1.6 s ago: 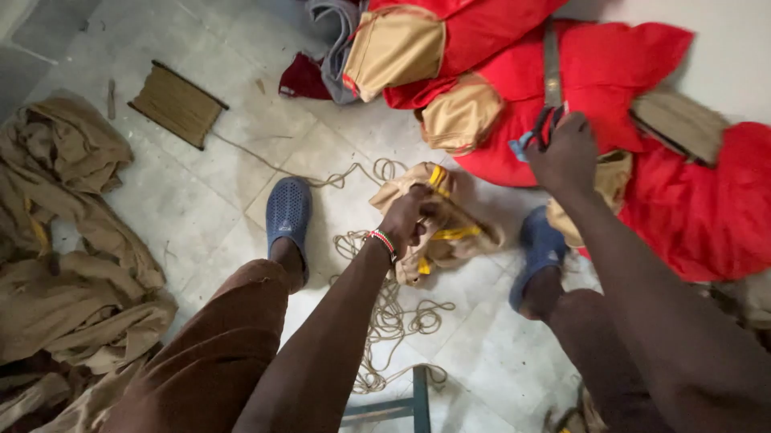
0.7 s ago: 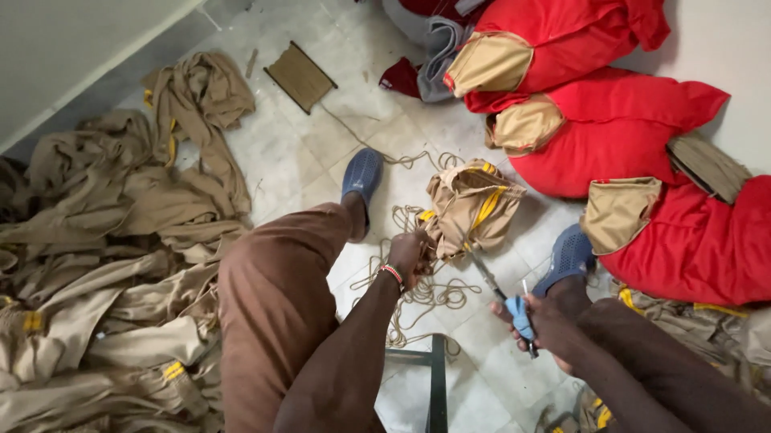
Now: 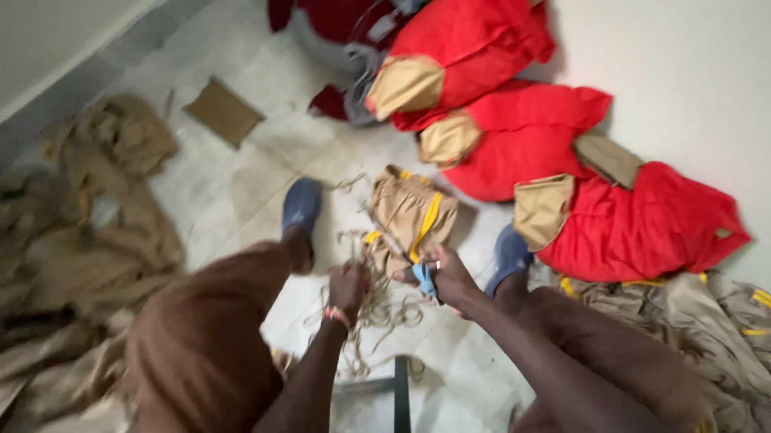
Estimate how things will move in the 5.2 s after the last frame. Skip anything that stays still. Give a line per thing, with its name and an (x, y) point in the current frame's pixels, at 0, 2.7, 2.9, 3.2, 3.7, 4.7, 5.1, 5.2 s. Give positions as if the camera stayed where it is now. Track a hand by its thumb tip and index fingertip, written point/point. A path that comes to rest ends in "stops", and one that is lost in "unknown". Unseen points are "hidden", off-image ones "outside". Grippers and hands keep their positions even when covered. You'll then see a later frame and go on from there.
scissors with blue-wrapped handle: (407, 257) (525, 135) stops
tan drawstring cord: (379, 307) hidden outside outside (412, 386) (365, 383) stops
thin metal threading needle: (434, 263) hidden hidden hidden (470, 403) (454, 389) stops
right hand: (415, 269)/(420, 259) outside outside outside/(438, 424) (471, 397)/(467, 394) (465, 388)/(453, 387) stops

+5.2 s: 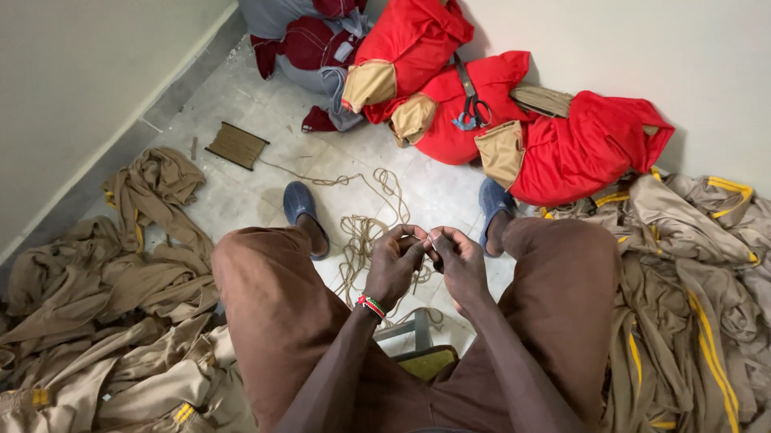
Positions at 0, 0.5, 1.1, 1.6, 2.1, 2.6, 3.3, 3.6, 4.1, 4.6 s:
tan shorts with yellow stripes: (664, 214) (664, 214) (664, 214) (664, 214) (664, 214) (664, 214) (664, 214) (685, 226) (578, 148) (349, 231)
tan drawstring cord: (365, 247) (359, 250) (361, 245) (363, 246) (372, 248) (395, 238) (437, 223) (408, 239) (518, 228) (385, 294)
thin metal threading needle: (430, 242) (423, 244) (424, 244) (425, 244) (429, 240) (539, 212) (554, 162) (561, 142) (570, 110) (548, 138)
left hand: (432, 243)/(428, 237) (430, 244)/(429, 241) (427, 249)/(418, 235) (428, 243)/(417, 230) (435, 257)/(432, 244) (467, 255)/(468, 251) (480, 245)/(478, 244) (437, 272)/(440, 273) (502, 209)/(492, 153) (396, 208)/(384, 208)
right hand: (433, 234)/(427, 238) (434, 237)/(428, 240) (429, 240)/(425, 241) (430, 240)/(434, 218) (431, 244)/(440, 213) (519, 220)/(537, 192) (663, 249)/(671, 244) (682, 244)/(703, 258) (567, 142)/(581, 149) (403, 237)/(434, 225)

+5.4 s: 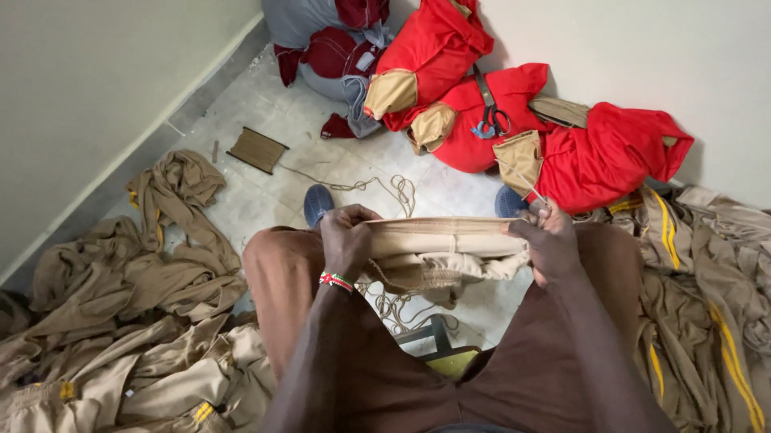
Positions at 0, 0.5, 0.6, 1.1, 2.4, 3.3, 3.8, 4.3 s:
tan shorts with yellow stripes: (440, 250) (442, 257) (443, 256) (453, 250) (467, 280) (468, 283) (472, 285) (465, 288)
tan drawstring cord: (395, 301) (382, 246) (379, 249) (402, 302) (385, 251) (378, 249) stops
thin metal threading needle: (537, 195) (499, 210) (492, 212) hidden (479, 242) hidden hidden hidden
left hand: (371, 228)/(386, 220) (447, 236)/(459, 210) (455, 235)/(441, 203) (418, 228)/(412, 240) (449, 264)/(461, 236) (439, 258)/(440, 251) (444, 254)/(454, 249) (434, 258)/(445, 255)
right hand: (504, 225)/(534, 214) (449, 248)/(470, 232) (472, 231)/(487, 223) (500, 244)/(526, 210) (511, 224)/(501, 253) (458, 242)/(460, 241) (454, 257)/(462, 248) (459, 263)/(465, 251)

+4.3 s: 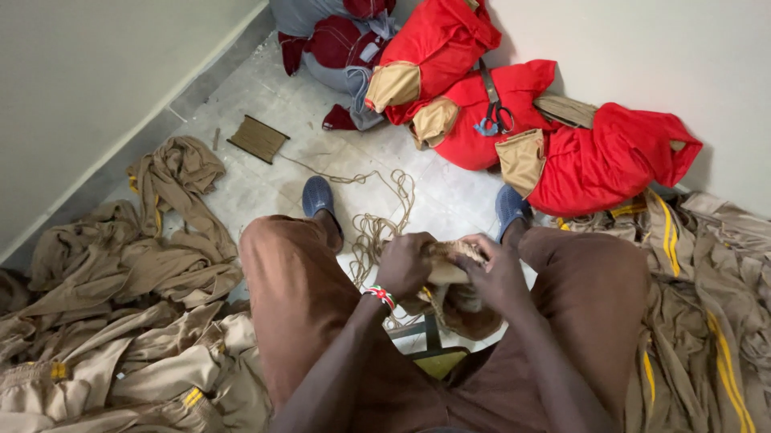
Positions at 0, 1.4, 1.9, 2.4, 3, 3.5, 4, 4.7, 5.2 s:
tan shorts with yellow stripes: (458, 283) (458, 282) (458, 282) (461, 288) (454, 285) (442, 281) (450, 291) (447, 287) (442, 287)
left hand: (429, 252)/(441, 248) (436, 255)/(444, 240) (433, 260)/(449, 250) (454, 264)/(454, 258) (451, 275)/(451, 267) (462, 285)/(453, 277) (441, 273)/(441, 271) (436, 273)/(440, 272) (432, 267)/(431, 273)
right hand: (453, 257)/(460, 246) (463, 234)/(459, 247) (454, 258)/(458, 253) (468, 245)/(468, 251) (460, 243)/(474, 257) (455, 242)/(473, 276) (449, 268)/(441, 271) (451, 271)/(443, 277) (448, 261)/(447, 270)

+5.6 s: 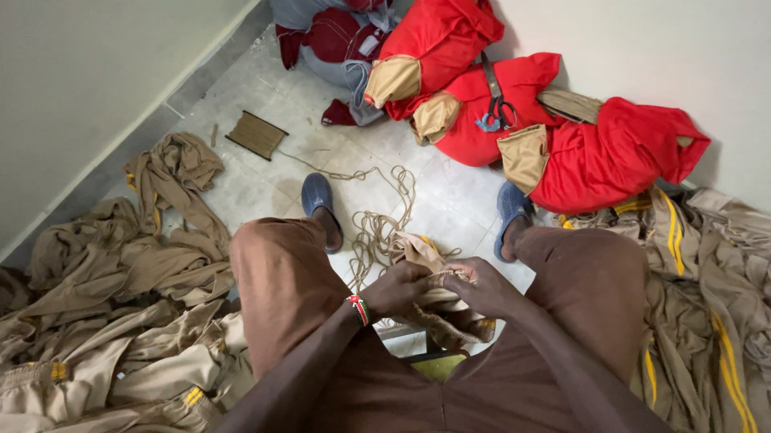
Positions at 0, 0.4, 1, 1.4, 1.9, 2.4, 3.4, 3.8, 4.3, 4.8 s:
tan shorts with yellow stripes: (441, 291) (440, 287) (437, 292) (439, 295) (438, 294) (438, 293) (438, 294) (446, 279) stops
left hand: (429, 289)/(424, 291) (431, 280)/(428, 292) (430, 300)/(428, 298) (432, 317)/(432, 298) (436, 286)/(431, 299) (433, 298)/(433, 301) (428, 293)/(430, 299) (432, 254)/(432, 249) (423, 253)/(429, 244) (438, 259)/(440, 244)
right hand: (453, 270)/(438, 275) (454, 272)/(440, 280) (451, 284)/(439, 290) (445, 289)/(442, 297) (440, 283)/(449, 298) (439, 290)/(444, 302) (442, 288)/(445, 297) (447, 256)/(438, 250) (460, 241)/(456, 237) (439, 251)/(442, 240)

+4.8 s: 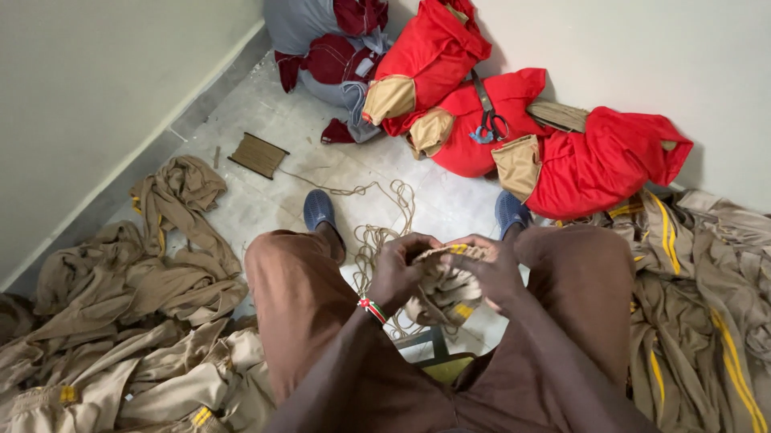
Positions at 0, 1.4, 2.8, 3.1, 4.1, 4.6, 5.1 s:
tan shorts with yellow stripes: (448, 283) (451, 239) (450, 280) (452, 278) (462, 260) (451, 282) (464, 277)
left hand: (441, 264)/(442, 251) (425, 233)/(426, 249) (434, 261)/(433, 256) (439, 257)/(435, 259) (409, 233)/(408, 255) (435, 247)/(436, 244) (448, 259)/(447, 257)
right hand: (441, 258)/(444, 247) (489, 231)/(494, 202) (446, 248)/(453, 238) (455, 244)/(461, 243) (529, 226)/(523, 227) (435, 246)/(441, 236) (484, 243)/(484, 242)

